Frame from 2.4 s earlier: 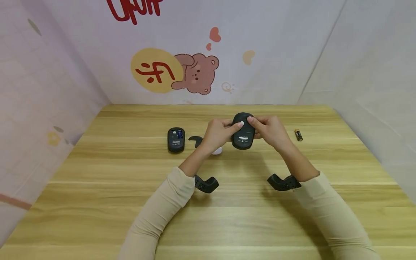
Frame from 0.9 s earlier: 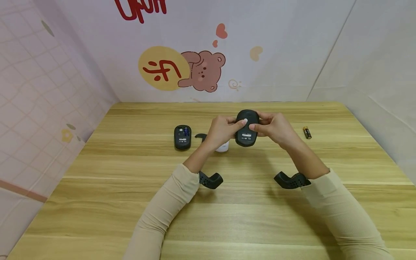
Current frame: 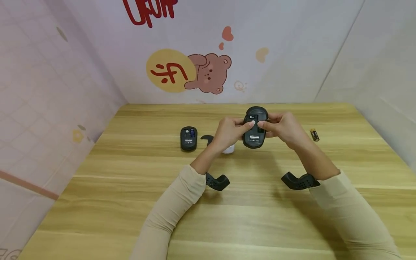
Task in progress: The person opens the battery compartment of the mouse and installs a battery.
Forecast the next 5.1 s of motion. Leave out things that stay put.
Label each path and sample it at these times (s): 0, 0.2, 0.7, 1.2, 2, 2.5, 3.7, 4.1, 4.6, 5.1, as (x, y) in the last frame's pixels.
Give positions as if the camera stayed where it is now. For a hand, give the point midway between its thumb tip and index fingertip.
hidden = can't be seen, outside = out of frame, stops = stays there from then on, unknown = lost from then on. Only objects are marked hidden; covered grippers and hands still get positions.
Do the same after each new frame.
curved black battery cover: (259, 111) (259, 111) (259, 109) (268, 103) (280, 110) (284, 118) (282, 132) stops
right hand: (259, 119) (260, 119) (259, 117) (265, 113) (278, 120) (283, 125) (286, 136) (287, 140) (305, 130) (314, 128)

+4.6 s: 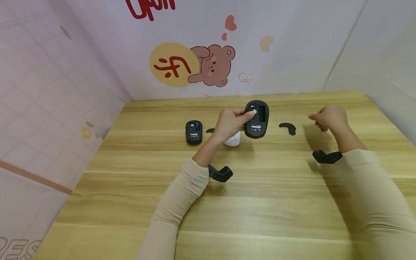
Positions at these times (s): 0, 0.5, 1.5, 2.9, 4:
black and gold AA battery: (322, 124) (322, 124) (319, 123) (286, 103) (262, 100)
right hand: (313, 121) (322, 118) (320, 123) (290, 98) (268, 97)

